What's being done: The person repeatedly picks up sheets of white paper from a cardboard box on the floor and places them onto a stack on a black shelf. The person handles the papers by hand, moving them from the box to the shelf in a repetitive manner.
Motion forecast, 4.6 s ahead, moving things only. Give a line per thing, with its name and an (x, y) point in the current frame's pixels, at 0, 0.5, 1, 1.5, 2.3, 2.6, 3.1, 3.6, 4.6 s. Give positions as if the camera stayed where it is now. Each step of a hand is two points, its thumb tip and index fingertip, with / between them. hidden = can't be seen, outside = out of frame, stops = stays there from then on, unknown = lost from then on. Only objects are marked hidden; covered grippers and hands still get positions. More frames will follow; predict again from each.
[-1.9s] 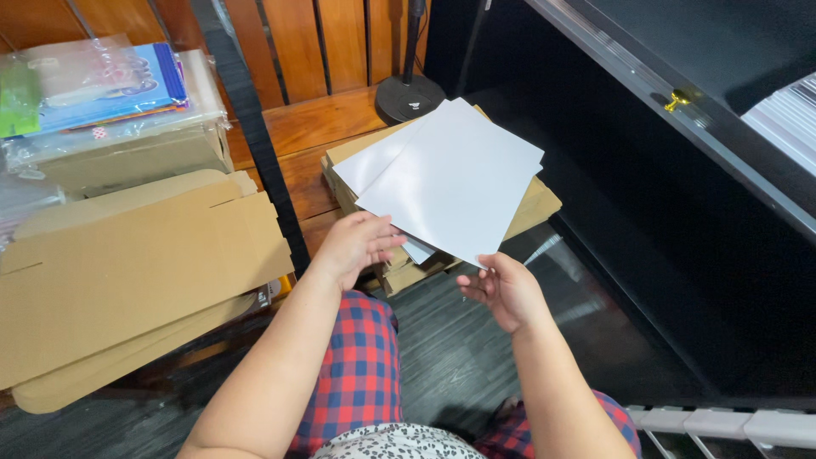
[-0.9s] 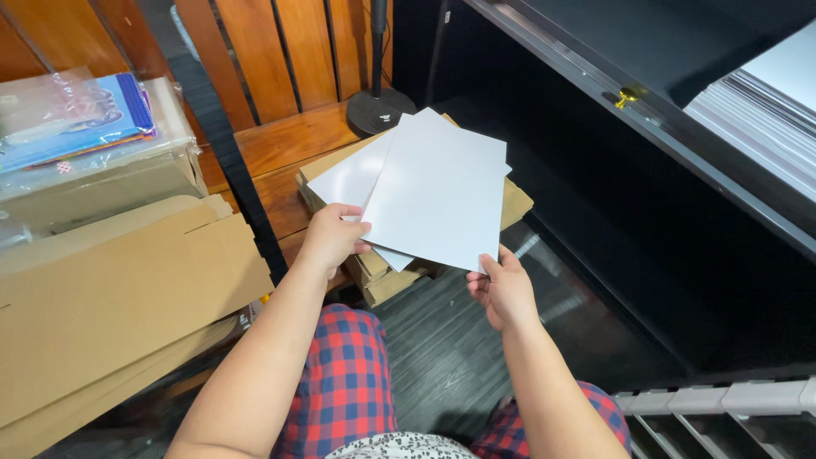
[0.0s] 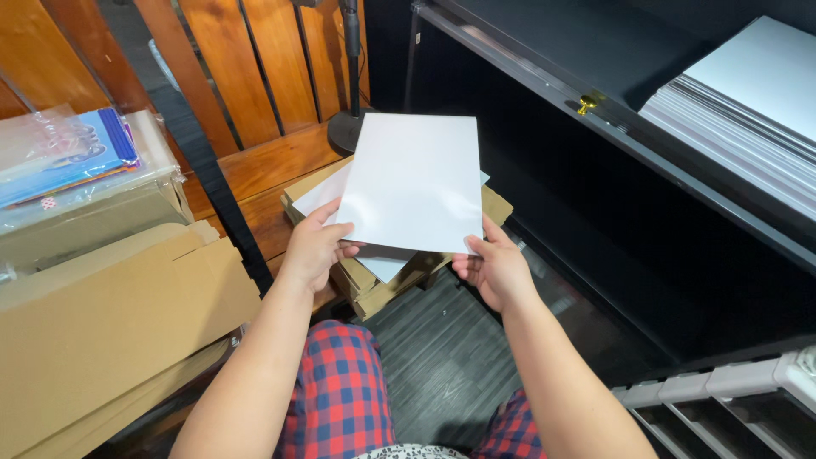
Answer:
glossy white paper sheet: (416, 179) (437, 109) (621, 63) outside outside outside outside outside outside
left hand: (350, 226)/(340, 200) (370, 193)/(343, 133) (515, 115)/(499, 68) (680, 79)/(688, 40) (704, 74)/(692, 55) (710, 76)/(698, 58) (695, 81)/(682, 65) (689, 83)/(672, 71) (346, 255)/(340, 242)
right hand: (467, 236)/(477, 215) (515, 190)/(517, 156) (690, 162)/(696, 120) outside outside outside outside outside (476, 247)/(476, 236)

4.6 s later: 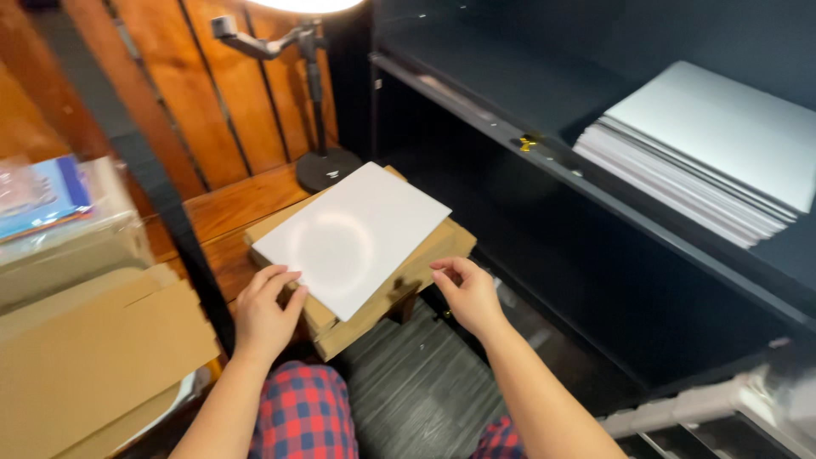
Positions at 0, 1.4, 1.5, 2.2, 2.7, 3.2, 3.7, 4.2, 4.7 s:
left hand: (303, 290)/(297, 276) (289, 276)/(261, 256) (288, 275)/(261, 256) (283, 273)/(255, 247) (281, 274)/(276, 264) (300, 292)/(300, 283) (310, 295)/(313, 281) (286, 255)/(278, 255) (267, 239)/(262, 234)
right hand: (433, 276)/(433, 265) (362, 280)/(364, 263) (363, 280)/(364, 263) (363, 279)/(364, 262) (363, 281)/(365, 261) (379, 290)/(391, 296) (348, 292)/(336, 306) (348, 295)/(344, 309) (364, 291)/(362, 301)

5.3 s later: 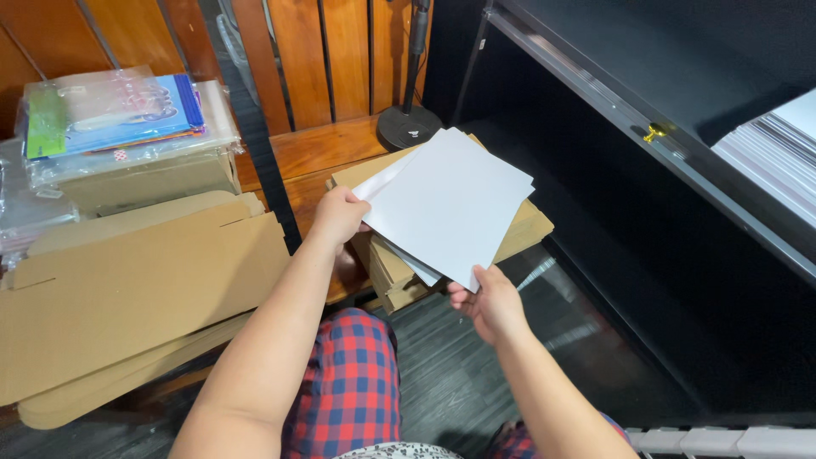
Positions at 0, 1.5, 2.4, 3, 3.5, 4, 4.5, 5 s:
glossy white paper sheet: (446, 207) (467, 189) (515, 116) (776, 90) outside outside outside outside
left hand: (361, 209)/(361, 209) (396, 230)/(393, 200) (423, 185)/(418, 128) (621, 117)/(611, 82) (810, 100)/(796, 72) (806, 106)/(796, 89) (809, 102)/(801, 88) (794, 115)/(783, 103)
right hand: (477, 269)/(470, 268) (510, 256)/(523, 236) (580, 210)/(589, 176) outside outside outside outside outside

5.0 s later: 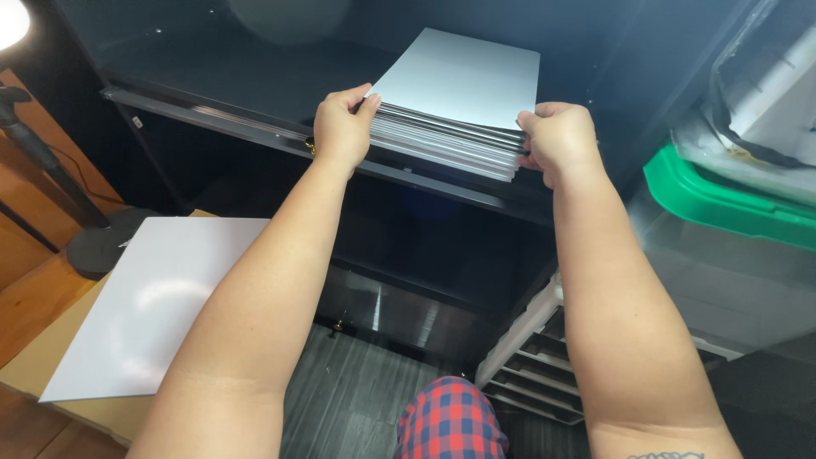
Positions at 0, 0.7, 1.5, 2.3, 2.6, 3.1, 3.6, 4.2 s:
glossy white paper sheet: (464, 77) (309, 120) stops
left hand: (375, 96)/(370, 87) (278, 187)/(282, 176) (96, 389)/(90, 374) (102, 392)/(101, 374) (101, 393)/(99, 374) (100, 393)/(100, 376) (98, 391)/(98, 373) (94, 413)/(99, 393)
right hand: (524, 113)/(530, 109) (532, 148)/(523, 136) (223, 347)/(218, 328) (224, 394)/(203, 359) (219, 388)/(204, 357) (218, 368)/(221, 332) (205, 361)/(196, 372) (212, 353)/(212, 346)

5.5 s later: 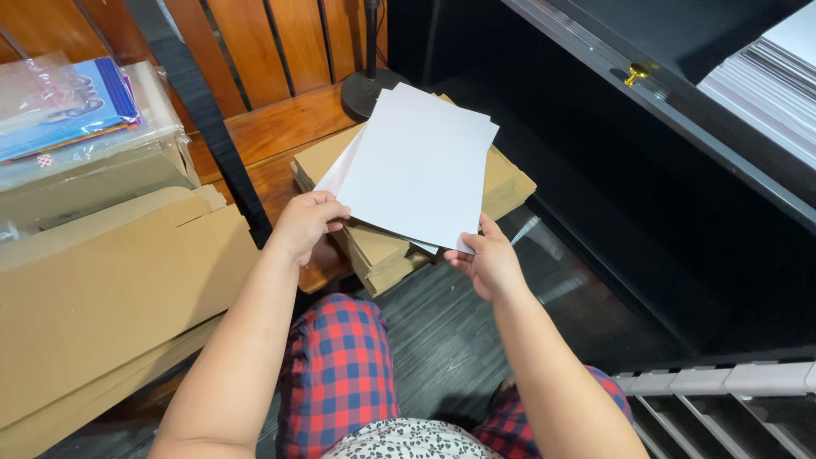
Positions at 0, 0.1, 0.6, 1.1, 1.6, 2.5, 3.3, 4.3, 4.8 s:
glossy white paper sheet: (418, 168) (420, 169) (418, 168) (419, 167) (442, 126) (809, 2) outside outside outside
left hand: (348, 212)/(339, 217) (351, 218)/(344, 223) (349, 208)/(340, 195) (353, 205)/(347, 180) (366, 203)/(349, 149) (691, 46)/outside outside (792, 34)/(787, 10) (794, 24)/(791, 13)
right hand: (465, 233)/(476, 214) (467, 235)/(477, 212) (471, 236)/(472, 219) (473, 234)/(483, 212) (509, 214)/(521, 178) outside outside outside outside

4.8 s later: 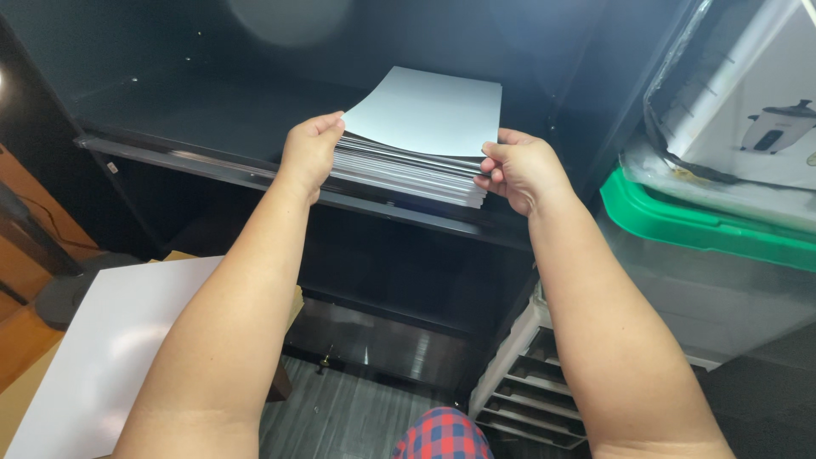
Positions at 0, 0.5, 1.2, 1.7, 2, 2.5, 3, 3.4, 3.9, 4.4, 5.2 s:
glossy white paper sheet: (115, 351) (115, 351) (115, 351) (115, 351) (115, 351) (115, 351) (115, 351) (117, 364) (109, 365) (126, 363) (135, 356)
left hand: (340, 123)/(341, 114) (338, 159)/(334, 144) (59, 438)/(50, 420) (64, 447)/(56, 429) (71, 444)/(66, 430) (74, 443)/(68, 431) (72, 445)/(67, 432) (71, 447)/(49, 436) (67, 452)/outside outside (92, 457)/(60, 434)
right hand: (485, 145)/(493, 137) (510, 165)/(514, 148) (290, 340)/(282, 329) (184, 423)/(181, 394) (187, 423)/(183, 394) (185, 426)/(181, 396) (183, 428)/(177, 399) (200, 418)/(218, 417) (195, 417)/(204, 424) (241, 385)/(244, 384) (246, 366)/(259, 337)

